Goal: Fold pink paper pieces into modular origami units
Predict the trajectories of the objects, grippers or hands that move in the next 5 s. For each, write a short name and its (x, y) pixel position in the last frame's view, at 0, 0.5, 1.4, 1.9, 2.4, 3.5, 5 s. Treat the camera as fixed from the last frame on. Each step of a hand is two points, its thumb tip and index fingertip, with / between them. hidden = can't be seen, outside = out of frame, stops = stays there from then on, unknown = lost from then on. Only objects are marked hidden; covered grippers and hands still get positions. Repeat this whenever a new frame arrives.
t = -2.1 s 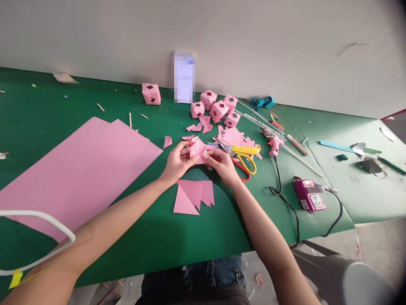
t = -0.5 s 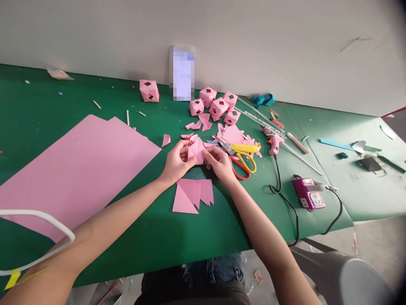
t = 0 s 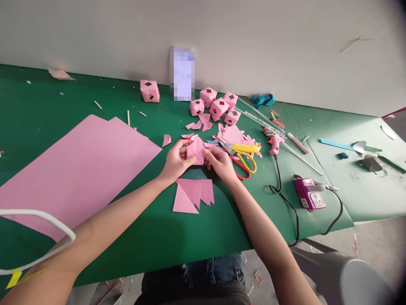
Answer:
right hand: (202, 149)/(204, 159) (198, 156)/(202, 163) (198, 158)/(199, 164) (199, 157)/(197, 164) (199, 157)/(199, 162) (207, 149)/(210, 154) (200, 156)/(203, 160)

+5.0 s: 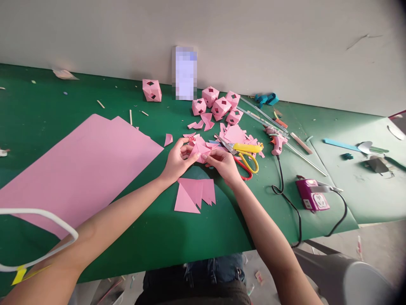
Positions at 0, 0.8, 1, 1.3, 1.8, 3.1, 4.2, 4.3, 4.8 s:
right hand: (202, 155)/(205, 159) (203, 153)/(209, 161) (205, 151)/(209, 160) (201, 153)/(204, 164) (198, 155)/(203, 164) (201, 153)/(205, 159) (205, 148)/(209, 156) (205, 148)/(207, 155) (200, 151)/(206, 160)

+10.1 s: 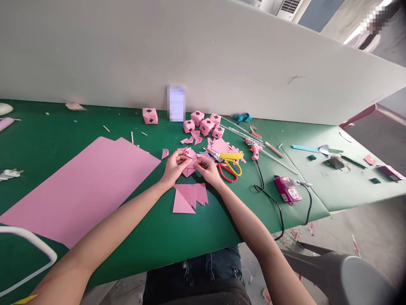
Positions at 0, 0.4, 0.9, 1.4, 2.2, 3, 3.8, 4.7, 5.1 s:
right hand: (192, 164)/(195, 168) (192, 163)/(195, 167) (189, 164)/(193, 168) (196, 157)/(197, 163) (199, 156)/(200, 163) (198, 159)/(196, 155) (199, 157)/(199, 159) (191, 165)/(194, 151) (194, 162)/(194, 151)

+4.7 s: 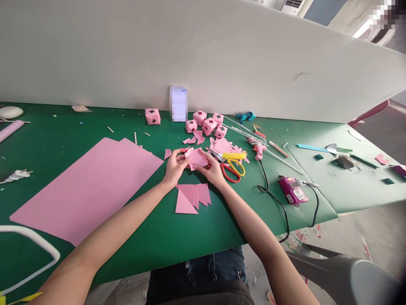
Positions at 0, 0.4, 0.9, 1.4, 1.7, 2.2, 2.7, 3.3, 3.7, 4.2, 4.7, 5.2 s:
left hand: (192, 157)/(186, 151) (193, 157)/(188, 152) (195, 159)/(186, 147) (196, 160)/(187, 149) (195, 160)/(186, 149) (196, 160)/(189, 151) (196, 161)/(188, 152) (195, 159)/(185, 147) (192, 157)/(182, 148) (196, 162)/(190, 155) (194, 163)/(195, 159) (196, 166)/(200, 164)
right hand: (193, 165)/(196, 151) (196, 162)/(197, 151) (196, 163)/(196, 152) (198, 161)/(196, 158) (195, 162)/(196, 155) (196, 162)/(193, 158) (196, 162)/(196, 161) (196, 163)/(197, 157) (199, 161)/(203, 148) (197, 162)/(202, 148) (201, 164)/(199, 151) (199, 163)/(197, 155)

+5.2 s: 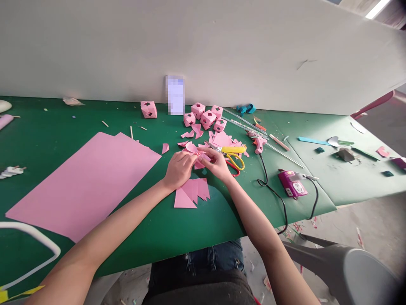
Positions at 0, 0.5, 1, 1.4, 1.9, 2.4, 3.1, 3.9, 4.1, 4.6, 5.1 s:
left hand: (194, 161)/(199, 159) (192, 154)/(181, 142) (192, 155)/(183, 144) (189, 154)/(185, 147) (198, 163)/(192, 147) (192, 157)/(189, 147) (190, 155)/(185, 147) (194, 158)/(189, 149) (189, 152)/(188, 148) (196, 158)/(189, 149) (191, 158)/(187, 147)
right hand: (198, 157)/(196, 150) (198, 153)/(200, 145) (198, 153)/(200, 150) (198, 156)/(194, 154) (197, 155)/(196, 155) (195, 156)/(195, 155) (197, 154)/(194, 156) (193, 160)/(193, 159) (194, 158)/(195, 159) (197, 159)/(194, 158) (194, 159)/(191, 156)

